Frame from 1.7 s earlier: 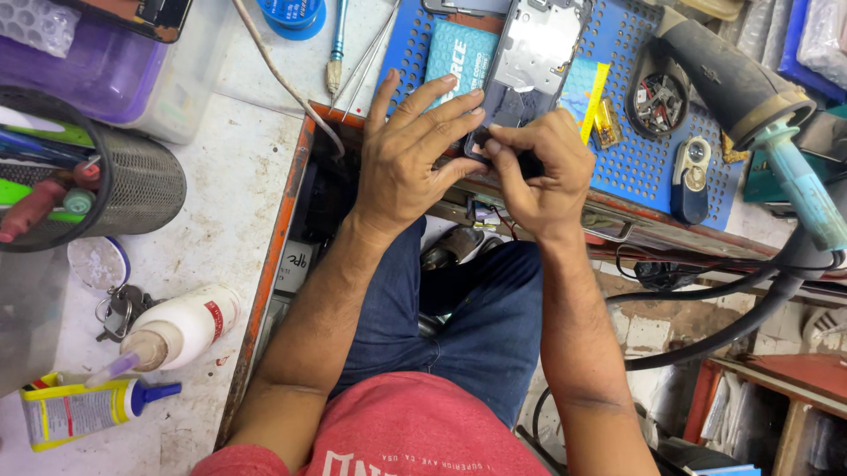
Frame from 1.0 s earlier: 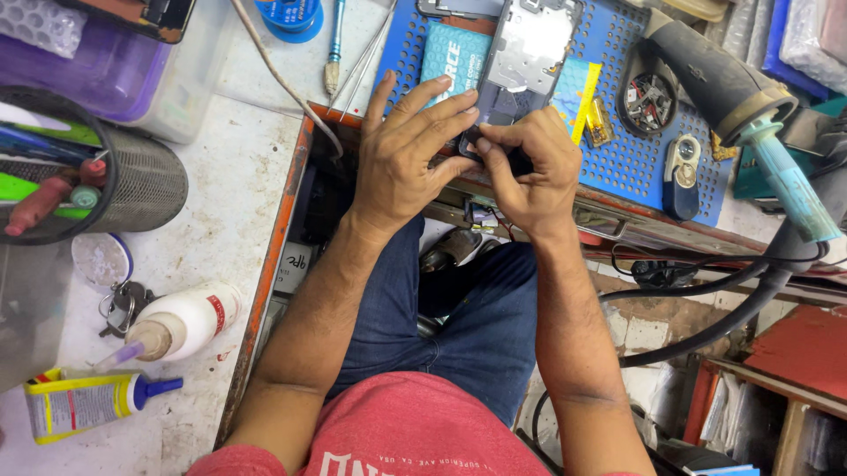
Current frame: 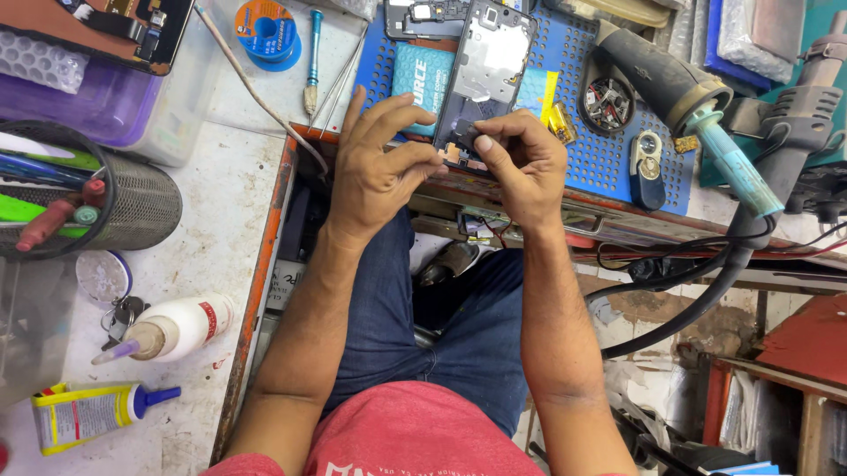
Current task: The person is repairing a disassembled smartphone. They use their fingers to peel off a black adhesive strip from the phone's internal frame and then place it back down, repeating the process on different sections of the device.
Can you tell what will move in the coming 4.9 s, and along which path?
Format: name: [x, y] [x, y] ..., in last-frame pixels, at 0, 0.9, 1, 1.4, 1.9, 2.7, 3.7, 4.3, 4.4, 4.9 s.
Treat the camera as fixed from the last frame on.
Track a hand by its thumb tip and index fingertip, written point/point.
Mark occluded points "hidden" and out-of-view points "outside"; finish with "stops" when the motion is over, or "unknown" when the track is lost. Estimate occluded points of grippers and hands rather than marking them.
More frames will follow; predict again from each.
black smartphone internal frame: [486, 83] [479, 89] [479, 89] [479, 89] [479, 89] [478, 88] [478, 75] [465, 74] [469, 83] [510, 167]
small flat black piece: [466, 132] [458, 200] [459, 226] [518, 207] [495, 219] [491, 207] hidden hidden [488, 236] [480, 160]
left hand: [447, 171]/[439, 161] [456, 219]/[442, 178] [452, 237]/[460, 213] [446, 163]/[454, 153] [455, 164]/[440, 155] [486, 140]/[484, 121] [518, 129]/[444, 39] [502, 114]/[421, 19] [512, 124]/[429, 40] [309, 122]/[467, 145]
right hand: [482, 143]/[483, 133] [470, 192]/[470, 182] [469, 228]/[468, 217] [527, 211]/[532, 202] [502, 228]/[505, 217] [504, 204]/[502, 194] [449, 297]/[446, 288] [486, 270]/[474, 258] [497, 255]/[490, 222] [565, 99]/[551, 95]

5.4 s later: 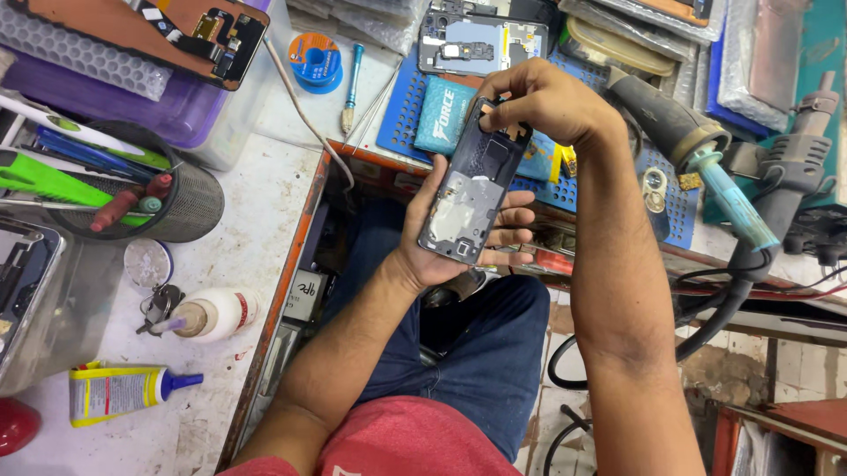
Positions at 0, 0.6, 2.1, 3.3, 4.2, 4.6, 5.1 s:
black smartphone internal frame: [474, 181] [481, 196] stops
small flat black piece: [490, 104] [488, 117] [475, 127] [471, 122] stops
left hand: [430, 157]/[525, 202] [438, 169]/[521, 197] stops
right hand: [486, 126]/[474, 118] [496, 120]/[506, 109] [486, 131]/[488, 123] [479, 129]/[481, 117] [477, 129]/[478, 120] [478, 125]/[480, 114] [472, 131]/[473, 115]

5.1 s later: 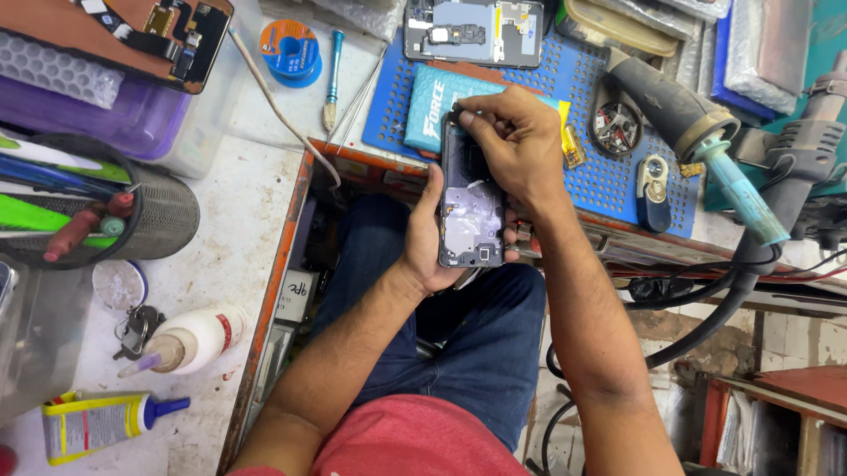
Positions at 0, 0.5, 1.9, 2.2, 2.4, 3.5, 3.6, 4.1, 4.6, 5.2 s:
small flat black piece: [457, 111] [458, 107] [454, 106] [454, 115] [452, 116] [455, 104] [452, 116] [454, 107] [453, 105] [535, 88]
right hand: [465, 120]/[465, 103] [467, 115]/[466, 100] [464, 115]/[466, 101] [465, 116]/[466, 103] [463, 120]/[463, 107] [467, 113]/[469, 102] [462, 120]/[462, 108] [463, 115]/[463, 101] [464, 113]/[466, 99] [547, 96]/[556, 63]

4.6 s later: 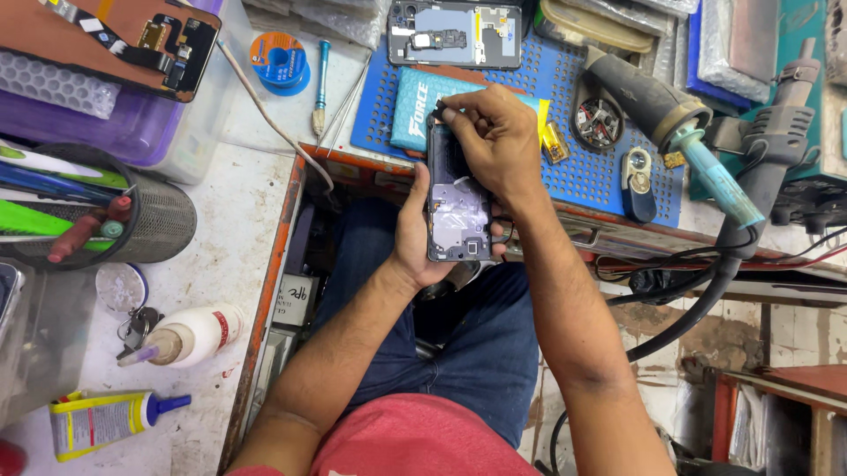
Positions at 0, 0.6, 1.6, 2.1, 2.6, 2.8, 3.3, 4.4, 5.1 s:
small flat black piece: [439, 107] [516, 87] [529, 147] [535, 174] [457, 101] [459, 99] [455, 99] [449, 117] [448, 121]
left hand: [412, 166]/[489, 187] [418, 160]/[503, 189] [408, 154]/[487, 183] [413, 157]/[494, 189] [421, 157]/[496, 186] stops
right hand: [450, 114]/[452, 101] [528, 94]/[536, 62] [521, 234]/[540, 236] [547, 180]/[535, 165] [464, 102]/[470, 98] [465, 101]/[466, 89] [465, 100]/[463, 93] [459, 123]/[455, 112] [458, 128]/[455, 117]

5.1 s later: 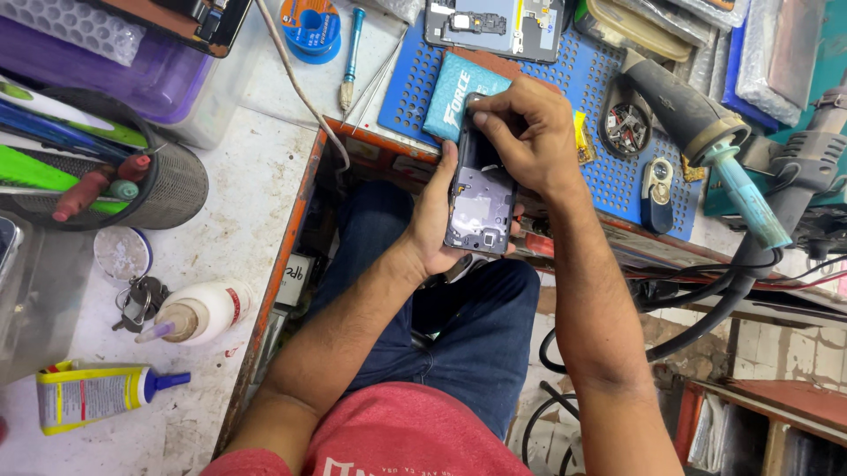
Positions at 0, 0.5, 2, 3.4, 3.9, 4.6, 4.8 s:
small flat black piece: [471, 110] [469, 107] [466, 141] [464, 144] stops
right hand: [481, 118]/[480, 106] [480, 114]/[481, 104] [474, 148]/[474, 136] [472, 151]/[470, 136] [473, 149]/[470, 136] [470, 151]/[467, 139] [475, 153]/[474, 144]

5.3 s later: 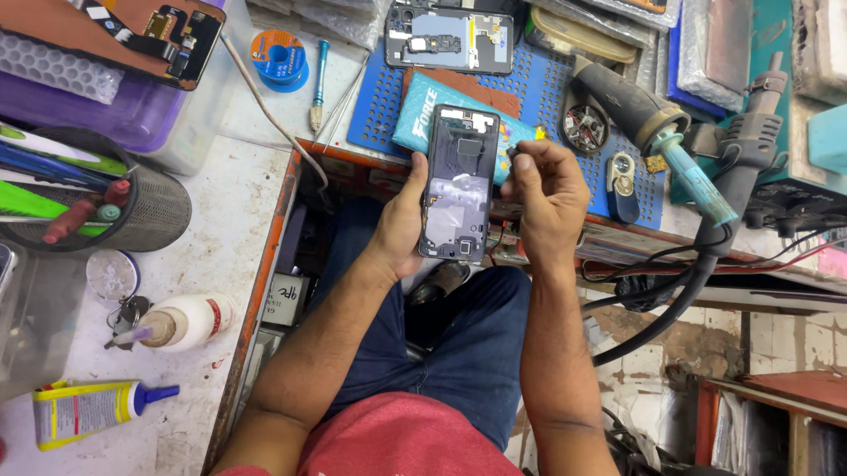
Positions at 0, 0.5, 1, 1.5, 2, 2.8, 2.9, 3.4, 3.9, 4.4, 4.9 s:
black smartphone internal frame: [459, 184] [450, 166] [449, 105] [443, 121] stops
small flat black piece: [513, 153] [492, 139] [509, 131] [510, 179] [480, 275] [495, 113] [477, 125] [442, 95] [437, 108] [434, 120] [434, 129]
left hand: [414, 155]/[475, 173] [416, 141]/[453, 159] [448, 83]/[422, 115] [442, 158]/[406, 140] [457, 281]/[463, 270] [430, 233]/[433, 216] [434, 236]/[431, 218] [468, 232]/[388, 121] [478, 218]/[382, 87] stops
right hand: [522, 160]/[524, 149] [500, 142]/[500, 133] [514, 134]/[511, 127] [513, 187]/[527, 171] [496, 288]/[497, 268] [503, 120]/[502, 102] [485, 130]/[486, 115] [453, 97]/[449, 84] [451, 110]/[446, 96] [446, 121]/[440, 109] [451, 129]/[445, 118]

